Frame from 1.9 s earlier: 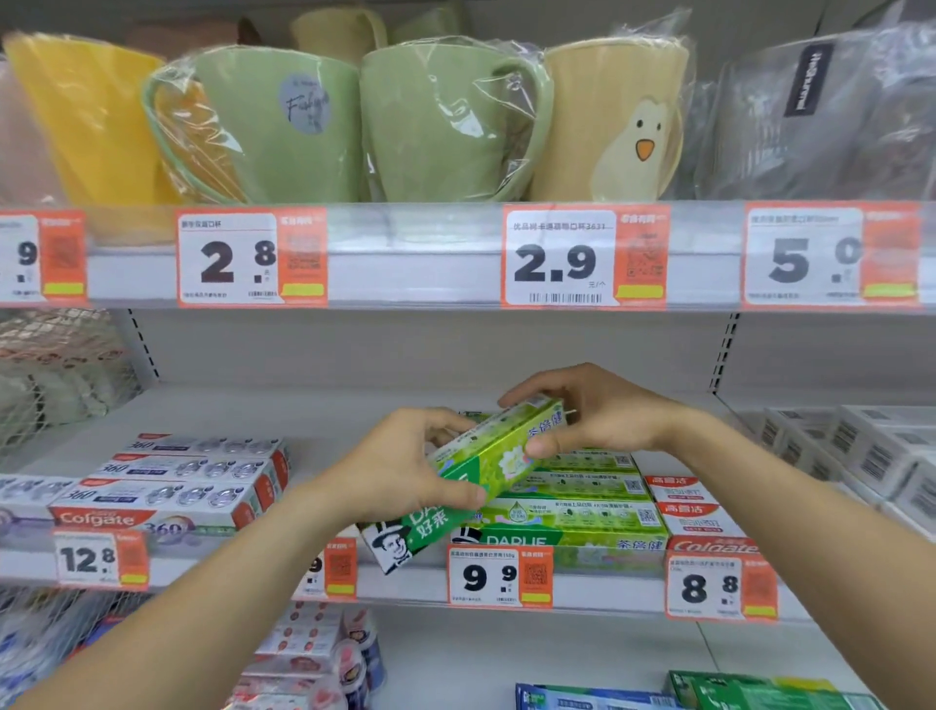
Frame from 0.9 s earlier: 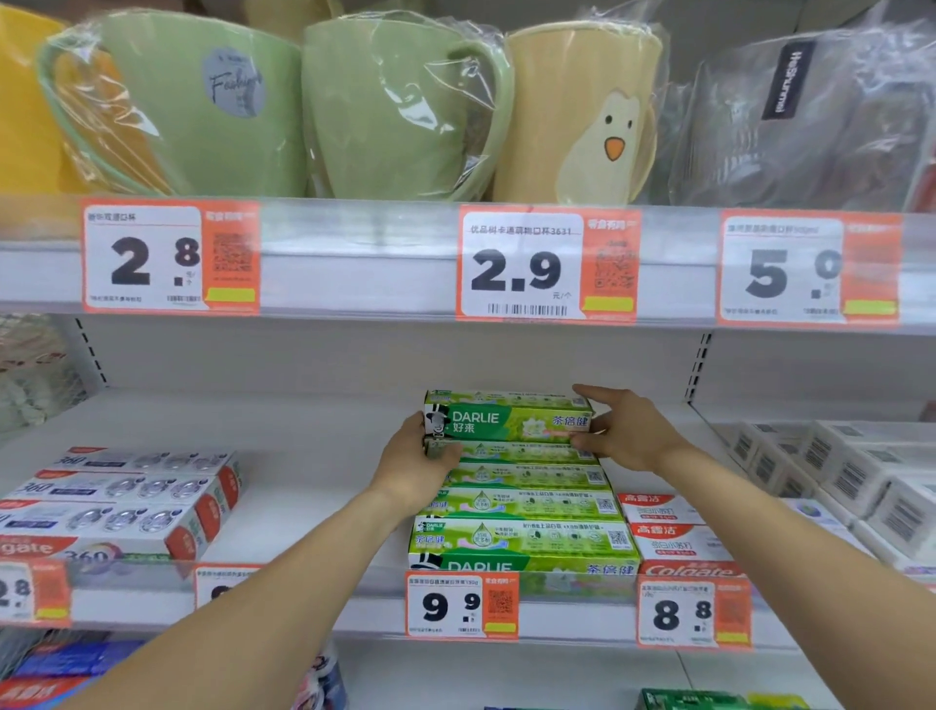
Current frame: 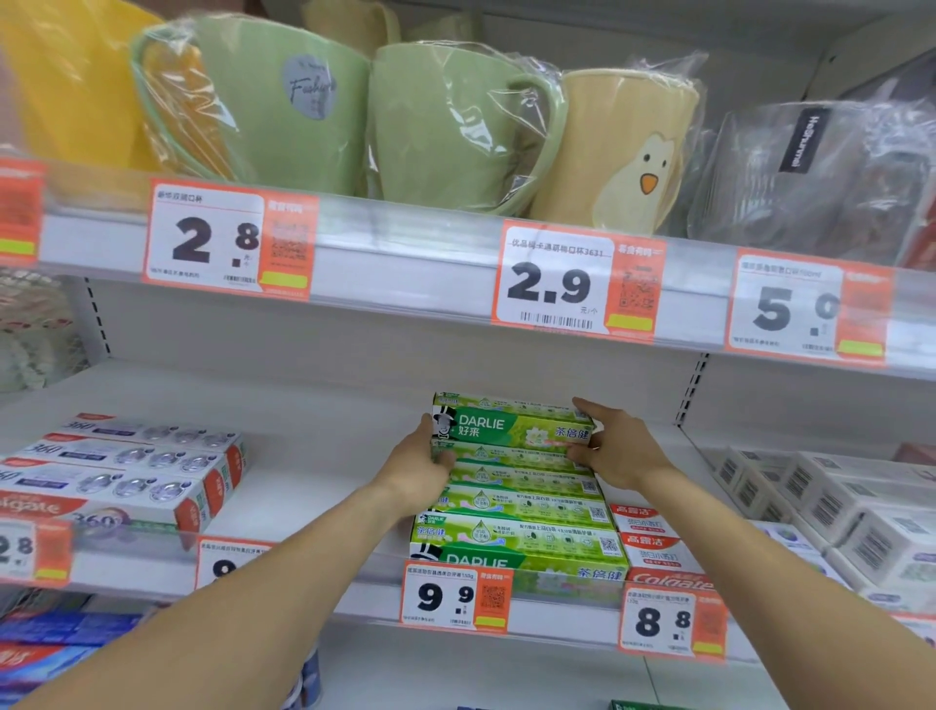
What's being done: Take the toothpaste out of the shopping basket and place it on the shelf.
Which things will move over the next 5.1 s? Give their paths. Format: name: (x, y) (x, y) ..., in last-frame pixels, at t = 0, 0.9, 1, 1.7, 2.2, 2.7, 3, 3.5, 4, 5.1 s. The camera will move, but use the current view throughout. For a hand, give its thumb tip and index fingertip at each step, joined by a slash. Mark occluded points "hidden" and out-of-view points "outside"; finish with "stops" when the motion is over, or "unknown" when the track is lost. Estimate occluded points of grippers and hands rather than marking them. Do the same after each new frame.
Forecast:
green Darlie toothpaste box: (512, 426) (487, 409) stops
Colgate toothpaste box with purple star: hidden outside outside outside outside outside outside outside outside (369, 684)
left hand: (449, 451)/(444, 418) outside outside outside outside outside outside outside outside outside
right hand: (565, 450)/(573, 398) outside outside outside outside outside outside outside outside (394, 627)/(429, 541)

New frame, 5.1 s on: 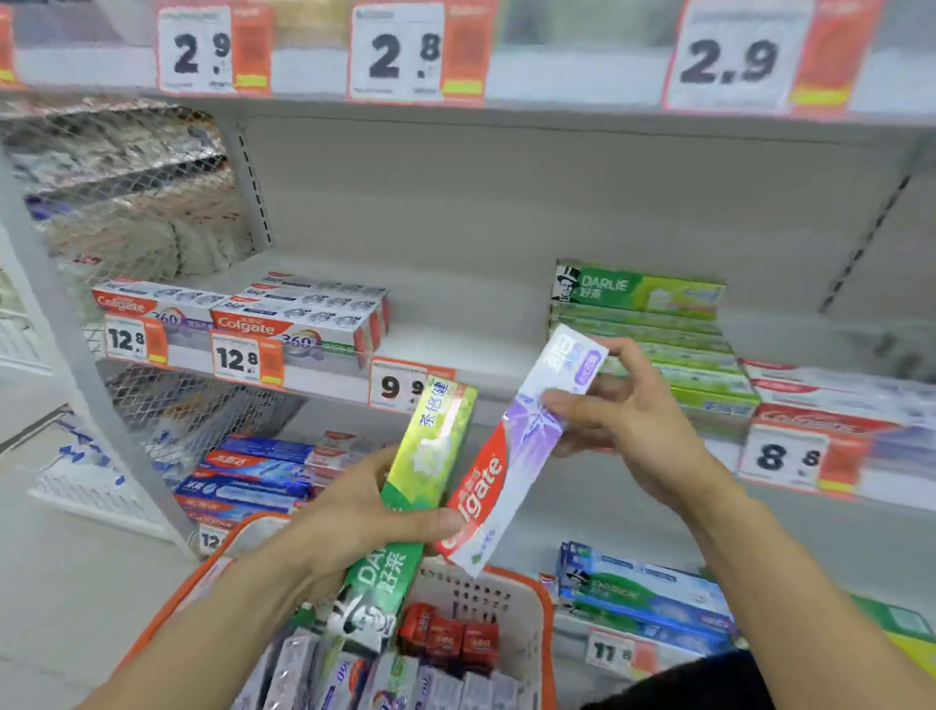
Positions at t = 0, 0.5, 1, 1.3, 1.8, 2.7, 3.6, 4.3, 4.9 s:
green Darlie toothpaste box: (405, 512) (560, 370) (663, 344) (649, 344) (652, 343) (651, 346) (634, 301) stops
Colgate toothpaste box with purple star: (524, 447) (712, 387) (777, 377) (819, 334) (863, 359) (836, 373) stops
left hand: (470, 535)/(449, 479) (622, 401)/(595, 355) (733, 363)/(680, 319) (702, 329)/(660, 315) (708, 316)/(672, 319) (706, 348)/(677, 302) (577, 282)/(540, 253) (582, 323)/(578, 289) (573, 321)/(584, 295)
right hand: (543, 409)/(568, 357) (845, 371)/(850, 323) (803, 384)/(783, 348) (861, 342)/(838, 305) (865, 364)/(844, 325) (779, 282)/(764, 221) (673, 313)/(665, 271) (687, 312)/(663, 271) (688, 314)/(656, 267)

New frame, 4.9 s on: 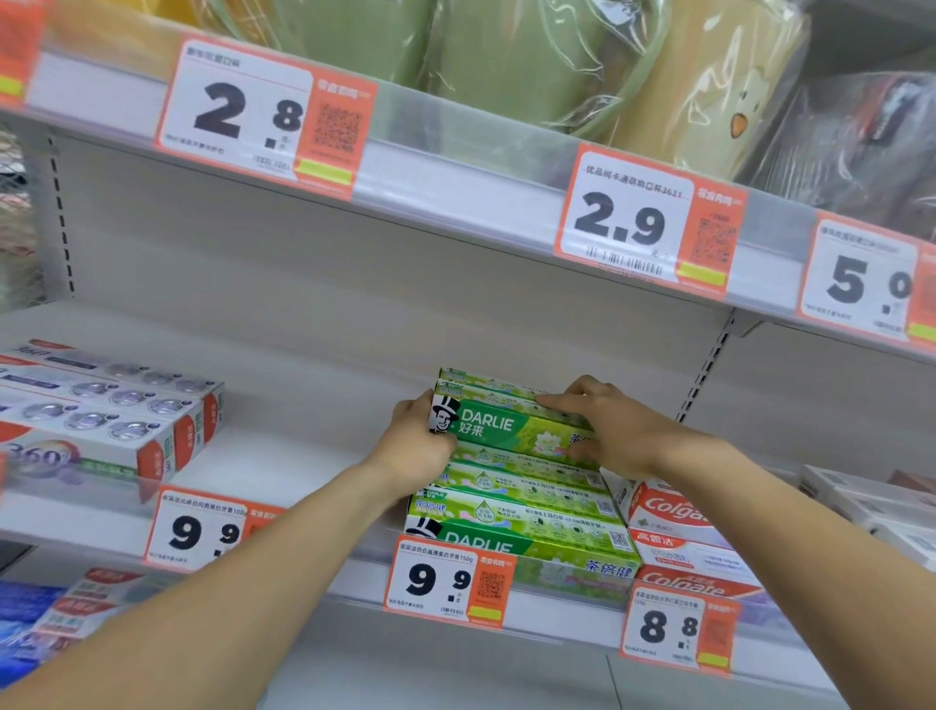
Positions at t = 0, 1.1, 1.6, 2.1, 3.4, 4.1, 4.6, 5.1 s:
Colgate 360 toothpaste box with green label: hidden outside outside outside outside (128, 349) (143, 355) (143, 355)
left hand: (448, 444)/(462, 412) outside outside outside outside outside outside outside
right hand: (565, 444)/(536, 390) outside outside outside outside/(9, 360) (169, 359)/(174, 336) (94, 329)/(109, 314) outside

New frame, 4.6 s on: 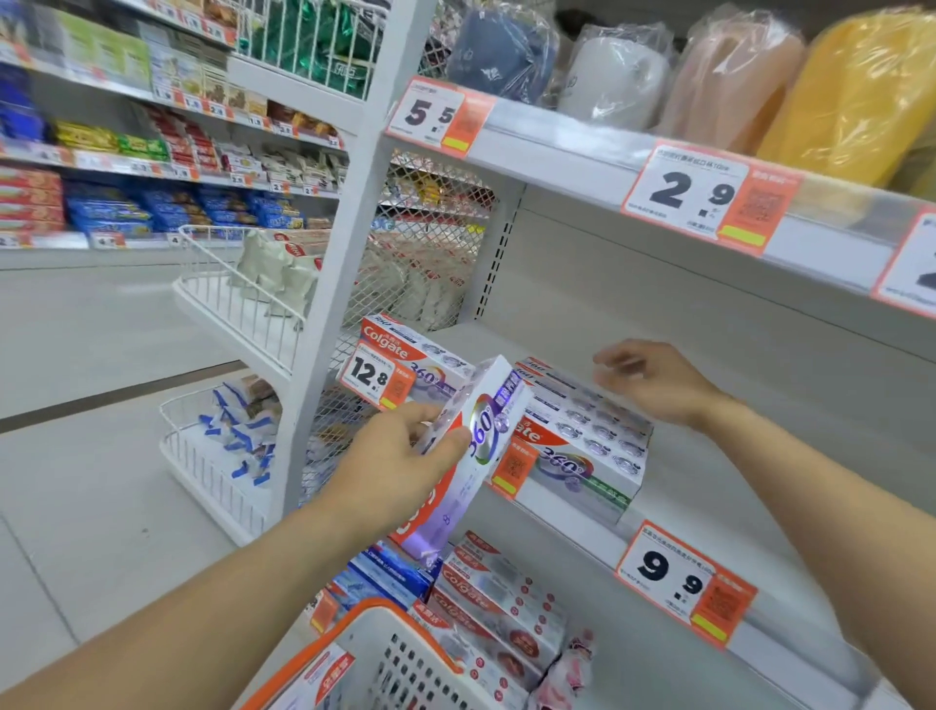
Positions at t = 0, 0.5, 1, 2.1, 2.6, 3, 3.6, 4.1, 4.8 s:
Colgate 360 toothpaste box with purple label: (461, 461) (496, 370) (441, 332) (434, 339) (449, 349) stops
Colgate toothpaste box with purple star: (314, 678) (314, 678) (314, 678) (314, 678) (314, 678) outside outside outside outside
left hand: (469, 427)/(469, 421) (407, 354)/(402, 326) (466, 435)/(481, 355) (448, 449)/(464, 375) (341, 689)/(312, 662) outside outside outside outside
right hand: (592, 375)/(592, 363) (537, 356)/(527, 326) (455, 312)/(472, 308) (465, 363)/(462, 355) outside outside outside/(437, 670) (454, 703)/outside outside

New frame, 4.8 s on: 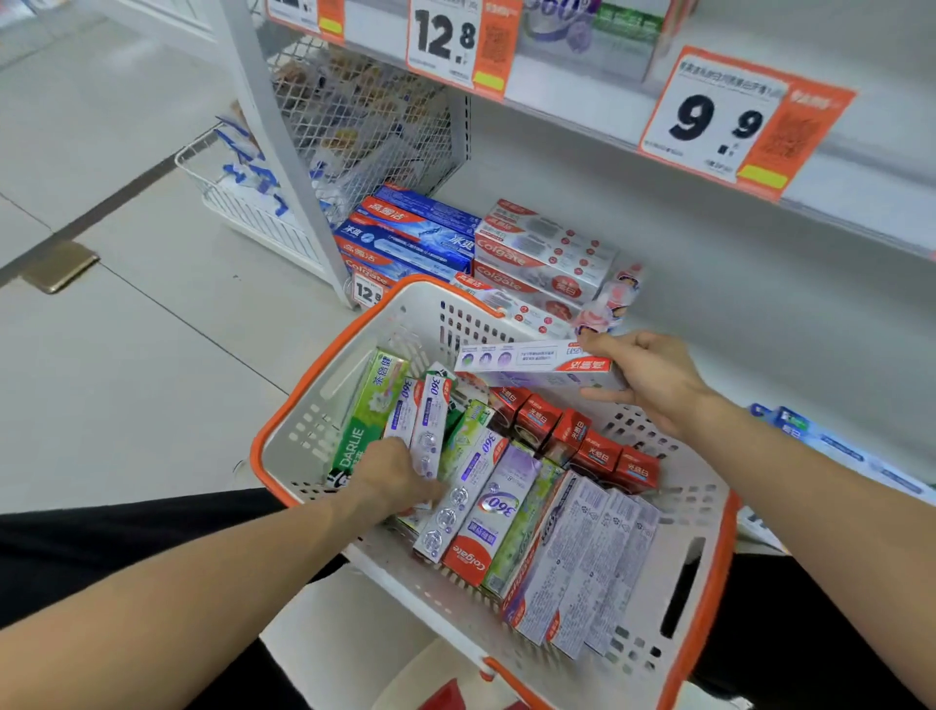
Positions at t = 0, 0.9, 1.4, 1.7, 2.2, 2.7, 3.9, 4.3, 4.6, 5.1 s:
Colgate toothpaste box with purple star: (535, 363) (546, 250) outside hidden hidden hidden outside hidden hidden hidden
Colgate 360 toothpaste box with purple label: (429, 427) (528, 288) hidden hidden hidden hidden hidden hidden hidden outside
left hand: (442, 489)/(413, 482) (518, 370)/(522, 318) (821, 266)/(764, 195) outside unknown
right hand: (574, 340)/(597, 354) (556, 385)/(555, 275) outside/(886, 142) unknown

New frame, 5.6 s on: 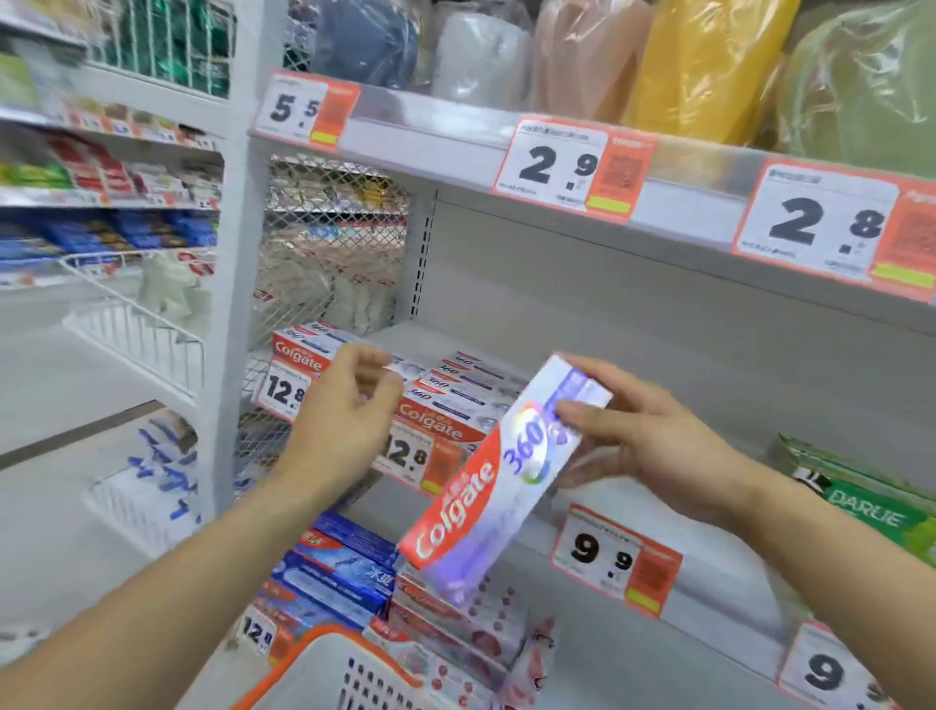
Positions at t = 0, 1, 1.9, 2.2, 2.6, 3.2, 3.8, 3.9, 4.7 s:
Colgate 360 toothpaste box with purple label: (505, 476) (370, 336) (379, 339) stops
Colgate 360 toothpaste box: hidden hidden hidden hidden outside outside outside outside (415, 708)
left hand: (400, 372)/(394, 360) (426, 400)/(412, 354) (429, 401)/(409, 353) (412, 426)/(400, 398) outside outside outside outside outside/(388, 703)
right hand: (557, 414)/(544, 365) (416, 351)/(401, 346) (434, 359)/(435, 336) (473, 388)/(469, 373) outside outside outside outside outside

